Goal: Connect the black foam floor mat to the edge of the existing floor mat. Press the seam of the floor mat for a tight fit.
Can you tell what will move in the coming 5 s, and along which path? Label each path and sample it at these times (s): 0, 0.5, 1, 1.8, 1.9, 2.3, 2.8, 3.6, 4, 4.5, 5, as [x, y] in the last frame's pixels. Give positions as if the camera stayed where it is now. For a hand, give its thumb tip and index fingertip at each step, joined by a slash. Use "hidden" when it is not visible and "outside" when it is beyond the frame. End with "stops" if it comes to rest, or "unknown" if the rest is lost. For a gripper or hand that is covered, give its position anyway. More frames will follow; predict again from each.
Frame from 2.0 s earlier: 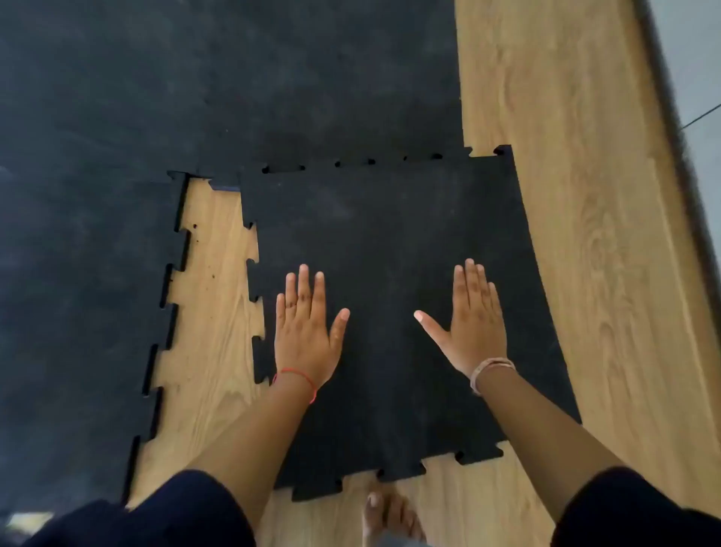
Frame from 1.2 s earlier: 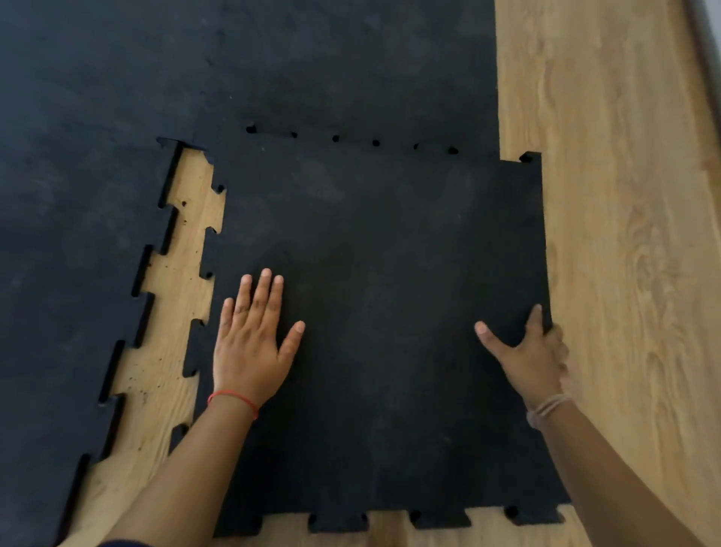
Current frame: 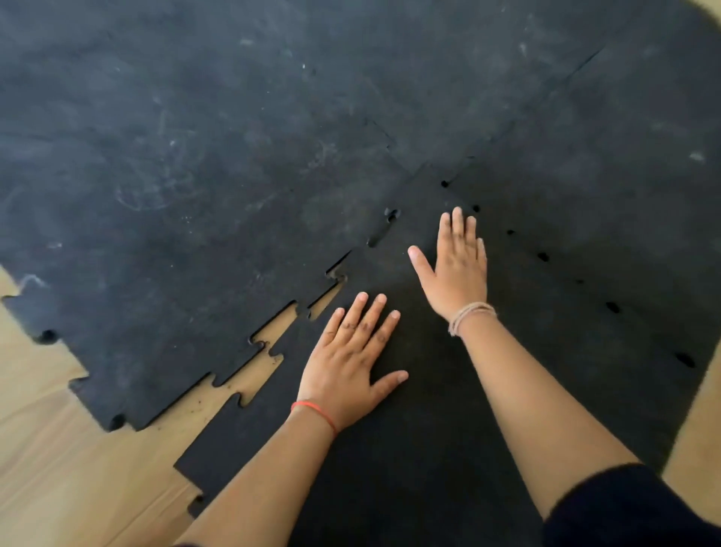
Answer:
black interlocking foam floor mat: [451, 415] [445, 422] [429, 439] [443, 411] [441, 410] [433, 412] [417, 400] [424, 422] [415, 427] [412, 439] [422, 424]
left hand: [404, 365]/[389, 307] [293, 443]/[229, 410] [295, 442]/[228, 404] [225, 468]/[157, 462] [223, 469]/[160, 459] [224, 458]/[146, 451] [165, 396]/[104, 367] [226, 382]/[173, 362] [249, 370]/[184, 348] [255, 392]/[199, 372] [210, 454]/[138, 445]
right hand: [416, 245]/[455, 209] [271, 357]/[313, 286] [357, 227]/[421, 185] [263, 356]/[304, 281] [263, 356]/[303, 283] [262, 353]/[297, 292] [247, 332]/[288, 272] [261, 326]/[310, 264] [404, 204]/[466, 186] [402, 224]/[460, 202] [207, 386]/[274, 304]

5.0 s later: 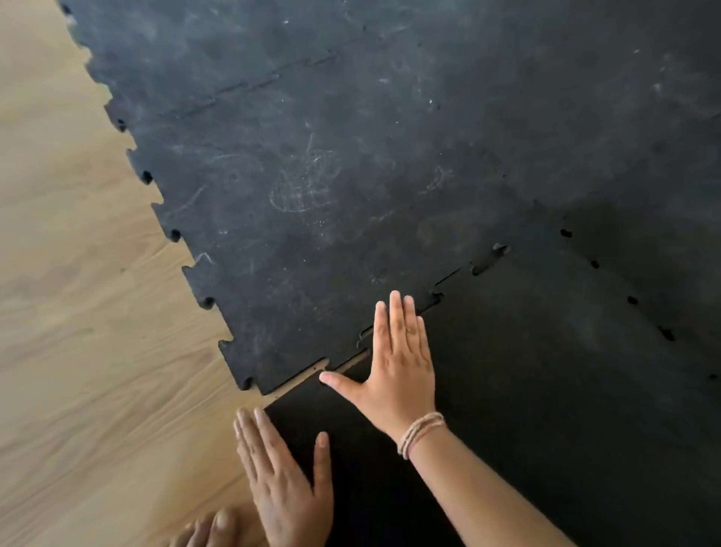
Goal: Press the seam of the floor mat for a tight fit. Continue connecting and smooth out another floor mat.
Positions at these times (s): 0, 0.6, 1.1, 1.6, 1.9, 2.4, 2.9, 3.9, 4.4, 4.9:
black interlocking foam floor mat: [530, 451] [535, 437] [534, 432] [553, 461] [538, 445] [537, 449] [544, 445] [530, 452] [517, 445] [516, 441]
left hand: [322, 429]/[260, 408] [338, 436]/[301, 392] [349, 433]/[314, 387] [363, 399]/[338, 352] [385, 391]/[367, 341] [423, 379]/[406, 328] [437, 309]/[407, 249] [486, 340]/[467, 281] [492, 339]/[474, 285] [491, 339]/[472, 288]
right hand: [325, 368]/[385, 307] [348, 398]/[382, 336] [360, 377]/[377, 326] [396, 371]/[430, 316] [407, 348]/[445, 291] [462, 307]/[500, 266] [461, 309]/[489, 266] [486, 290]/[526, 240] [502, 296]/[553, 219] [503, 293]/[548, 220]

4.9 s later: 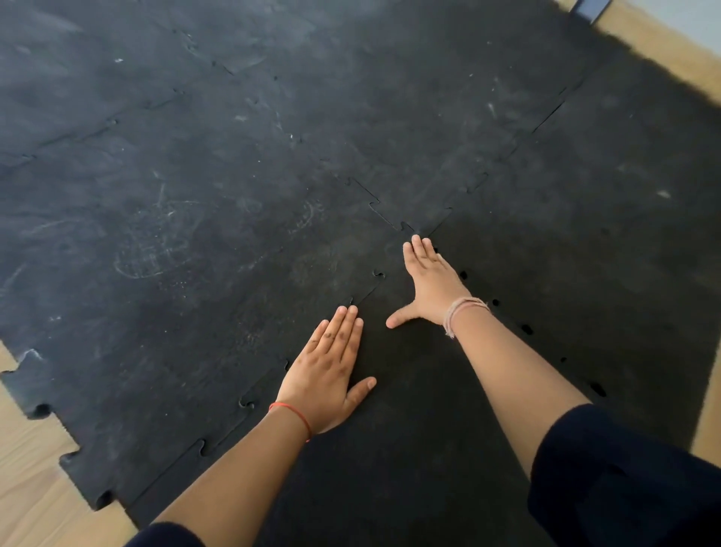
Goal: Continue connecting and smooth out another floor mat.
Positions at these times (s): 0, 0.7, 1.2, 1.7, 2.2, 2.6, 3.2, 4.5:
black interlocking foam floor mat: [411, 468] [433, 428] [432, 419] [420, 425] [435, 431] [445, 451] [448, 447] [441, 466]
left hand: [375, 371]/[354, 321] [439, 260]/[438, 228] [435, 261]/[436, 231] [435, 275]/[436, 241] [434, 297]/[438, 260] [511, 368]/[508, 320] [508, 363]/[508, 319] [538, 384]/[530, 331]
right hand: [383, 319]/[414, 241] [426, 291]/[481, 270] [426, 291]/[479, 272] [426, 300]/[475, 275] [430, 350]/[477, 291] [506, 375]/[553, 353] [500, 369]/[549, 348] [600, 467]/[671, 471]

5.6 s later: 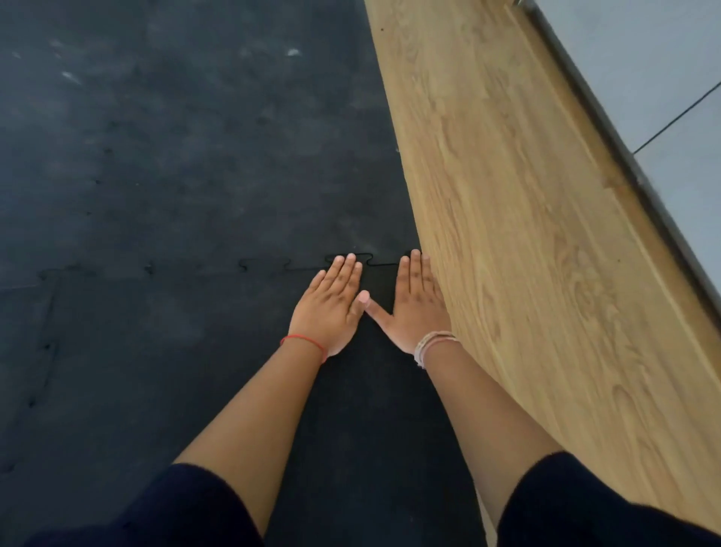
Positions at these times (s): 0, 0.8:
black interlocking foam floor mat: [237, 434] [254, 455]
left hand: [365, 287]/[355, 252] [222, 311]/[186, 277]
right hand: [366, 295]/[410, 253] [336, 354]/[387, 304]

